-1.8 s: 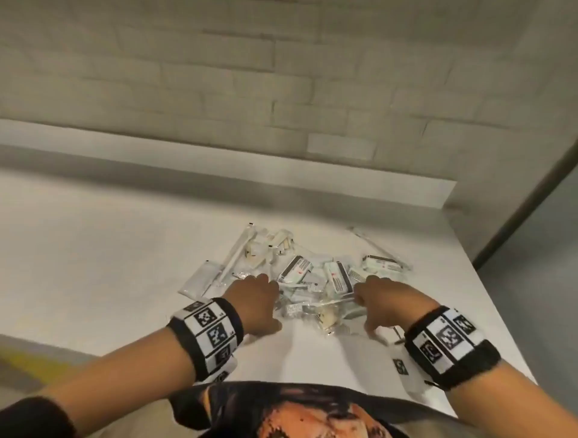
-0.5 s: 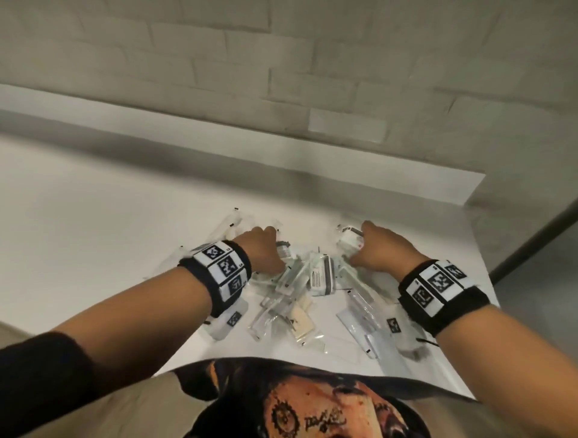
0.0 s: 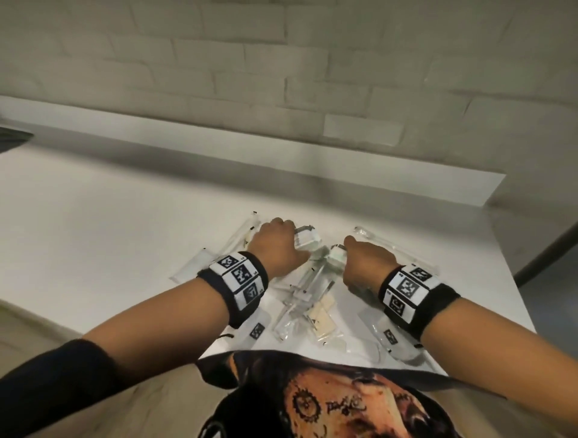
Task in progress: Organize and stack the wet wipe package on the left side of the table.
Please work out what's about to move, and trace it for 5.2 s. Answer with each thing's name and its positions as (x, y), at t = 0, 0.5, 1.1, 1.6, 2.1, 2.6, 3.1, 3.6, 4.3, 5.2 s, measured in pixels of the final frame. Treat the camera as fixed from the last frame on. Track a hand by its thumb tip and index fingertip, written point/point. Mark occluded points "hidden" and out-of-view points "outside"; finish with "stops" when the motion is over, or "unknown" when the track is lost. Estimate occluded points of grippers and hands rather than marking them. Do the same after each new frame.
teal mini wipes pack: (307, 238) (188, 242) (206, 259) (200, 251) (193, 224) (186, 222) (202, 219) (198, 236) (194, 241) (191, 243)
teal mini wipes pack: hidden hidden hidden (204, 262) (188, 257) (205, 256) (175, 243) (150, 242) stops
teal mini wipes pack: hidden hidden hidden hidden hidden hidden hidden hidden (210, 209) (204, 228)
bunch of wipes packs: (337, 256) (337, 220) (146, 205) (195, 222) (137, 200) (137, 200) (137, 200) (137, 200) hidden hidden
left hand: (307, 251)/(290, 235) (188, 257)/(178, 238) (195, 278)/(198, 255) (189, 269)/(202, 241) (194, 206)/(194, 212) (191, 201)/(192, 209) (180, 240)/(185, 236) (184, 240)/(192, 227) (189, 235)/(187, 231) (202, 225)/(210, 221)
right hand: (354, 271)/(347, 250) (370, 221)/(369, 209) (191, 232)/(207, 222) (243, 253)/(268, 222) (187, 267)/(187, 248) (213, 235)/(217, 240) (203, 229)/(211, 214) (229, 206)/(226, 197) (208, 207)/(219, 202) (246, 239)/(235, 225)

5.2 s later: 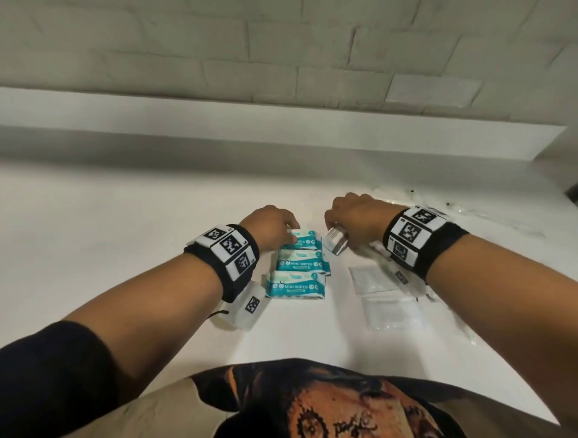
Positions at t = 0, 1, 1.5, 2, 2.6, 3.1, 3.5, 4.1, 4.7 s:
teal mini wipes pack: (302, 262) (302, 262) (302, 262) (302, 262) (302, 262) (302, 262) (304, 267) (314, 232) (302, 176)
teal mini wipes pack: (295, 285) (295, 285) (295, 285) (295, 285) (295, 285) (295, 285) (295, 285) (310, 246) (299, 186)
teal mini wipes pack: (303, 240) (305, 243) (305, 244) (305, 244) (305, 244) (305, 244) (316, 246) (315, 214) (300, 162)
teal mini wipes pack: (336, 240) (315, 202) (304, 225) (313, 228) (314, 226) (312, 225) (312, 227) (297, 196) (287, 147)
teal mini wipes pack: (370, 240) (370, 240) (370, 240) (357, 239) (338, 211) (307, 208) (308, 211) (295, 181) (289, 135)
left hand: (297, 236)/(297, 229) (290, 234)/(285, 231) (293, 233)/(285, 214) (302, 227)/(307, 219) (301, 232)/(305, 221) (301, 233)/(307, 222) (318, 253)/(311, 216) (304, 257)/(311, 210) (292, 197)/(300, 169)
right hand: (353, 243)/(329, 228) (323, 198)/(317, 181) (339, 209)/(333, 202) (355, 249)/(353, 234) (348, 228)/(338, 206) (318, 209)/(301, 200) (322, 209)/(302, 200) (315, 191)/(302, 186) (303, 155)/(295, 147)

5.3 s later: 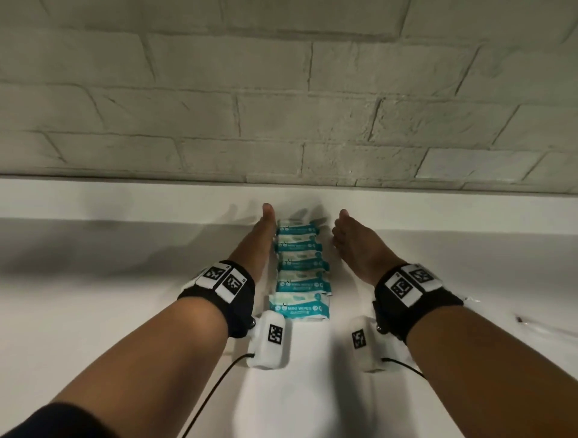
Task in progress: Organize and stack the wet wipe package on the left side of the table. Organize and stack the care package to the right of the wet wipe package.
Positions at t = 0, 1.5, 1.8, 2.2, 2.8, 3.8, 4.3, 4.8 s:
teal mini wipes pack: (303, 284) (300, 284) (300, 281) (301, 282) (300, 282) (315, 286) (321, 288) (301, 286)
teal mini wipes pack: (300, 307) (300, 307) (298, 304) (301, 306) (301, 307) (315, 307) (318, 309) (301, 309)
left hand: (268, 202)/(282, 226) (260, 253)/(299, 263) (259, 255)/(295, 265) (263, 256)/(306, 262) (264, 233)/(298, 247) (313, 335)/(314, 264) (315, 324)/(318, 263) outside/(473, 436)
right hand: (337, 210)/(328, 223) (318, 333)/(318, 283) (312, 317)/(318, 276) (317, 321)/(313, 284) (322, 276)/(318, 259) (313, 243)/(306, 231) (310, 262)/(313, 226) outside

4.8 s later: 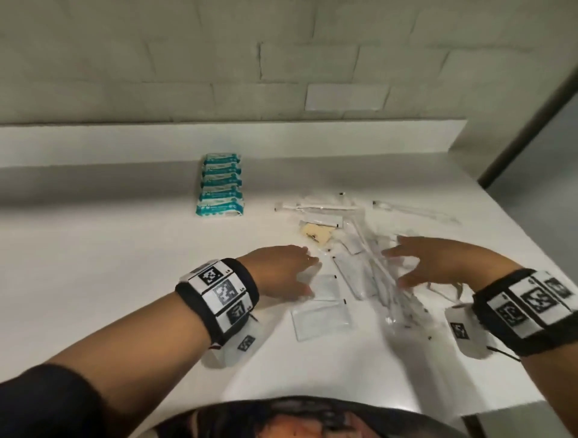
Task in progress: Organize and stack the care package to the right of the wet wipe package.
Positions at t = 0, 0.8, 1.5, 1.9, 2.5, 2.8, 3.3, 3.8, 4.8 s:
bunch of white sachets: (323, 289) (329, 297) (341, 254) (341, 297) (349, 258) (415, 269) (419, 266) (378, 224) (416, 249)
stack of white sachets: hidden (359, 275) (387, 257) (362, 224) (455, 212) (451, 270) (480, 307) (488, 250) (447, 244)
cream item in clear packet: (317, 233) (317, 233) (325, 230) (323, 266) (338, 289) (338, 289) (338, 289) (338, 289) hidden
left hand: (316, 289)/(319, 254) (331, 301)/(308, 294) (339, 265)/(328, 239) (328, 300)/(325, 282) (340, 269)/(334, 267) (416, 277)/(409, 248) (423, 278)/(412, 247) (376, 236)/(365, 233) (416, 265)/(401, 252)
right hand: (399, 285)/(382, 249) (358, 281)/(359, 252) (391, 264)/(395, 265) (372, 233)/(356, 209) (464, 226)/(459, 217) (468, 283)/(449, 269) (506, 312)/(453, 292) (503, 261)/(490, 250) (463, 262)/(453, 237)

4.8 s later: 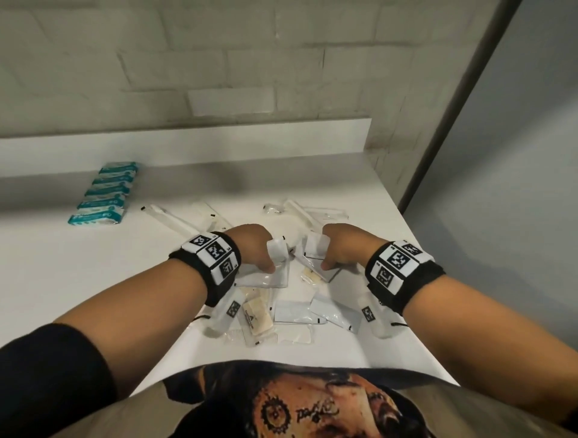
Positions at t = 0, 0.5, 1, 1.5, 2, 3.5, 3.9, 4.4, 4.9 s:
bunch of white sachets: (276, 253) (254, 212) (227, 215) (184, 217) (129, 191) (142, 185) (187, 181) (188, 182) (188, 195)
stack of white sachets: (315, 247) (311, 192) (259, 214) (238, 188) (180, 205) (201, 209) (231, 187) (247, 182) (240, 194)
left hand: (274, 270)/(268, 257) (264, 205)/(256, 200) (216, 185)/(265, 192) (204, 209)/(220, 205) (162, 215)/(169, 206) (183, 197)/(187, 188) (208, 211)/(218, 198) (211, 217)/(210, 210) (209, 207)/(220, 202)
right hand: (325, 266)/(326, 239) (310, 204)/(315, 191) (248, 211)/(238, 200) (240, 198)/(240, 195) (197, 164)/(184, 138) (224, 224)/(181, 219) (223, 201)/(220, 183) (248, 193)/(240, 183) (221, 195)/(216, 174)

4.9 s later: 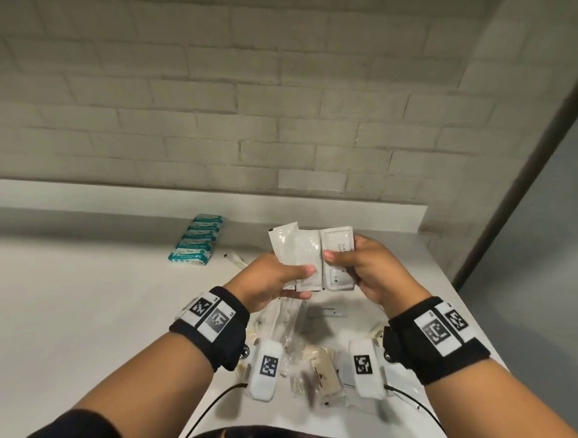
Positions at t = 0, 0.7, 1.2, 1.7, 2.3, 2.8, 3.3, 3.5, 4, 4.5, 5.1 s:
bunch of white sachets: (296, 253) (273, 229) (287, 229) (298, 252) (274, 245) (272, 242) (290, 256) (280, 250) (286, 258) (304, 265) (310, 259)
stack of white sachets: (338, 258) (343, 270) (340, 260) (334, 254) (347, 265) (327, 263) (339, 255) (344, 250) (347, 265) (352, 281) (326, 259)
left hand: (313, 265)/(318, 262) (306, 246)/(299, 238) (314, 246)/(313, 237) (313, 246)/(321, 251) (291, 248)/(290, 245) (303, 245)/(304, 244) (305, 251)/(314, 258) (292, 248)/(299, 252) (295, 241)/(310, 265) (306, 277)/(305, 266) (321, 261)/(319, 259)
right hand: (324, 257)/(320, 240) (327, 278)/(317, 258) (325, 256)/(324, 239) (318, 247)/(319, 234) (334, 260)/(331, 251) (318, 253)/(312, 246) (325, 244)/(331, 238) (343, 230)/(331, 231) (335, 248)/(347, 245) (339, 265)/(340, 263) (320, 238)/(325, 238)

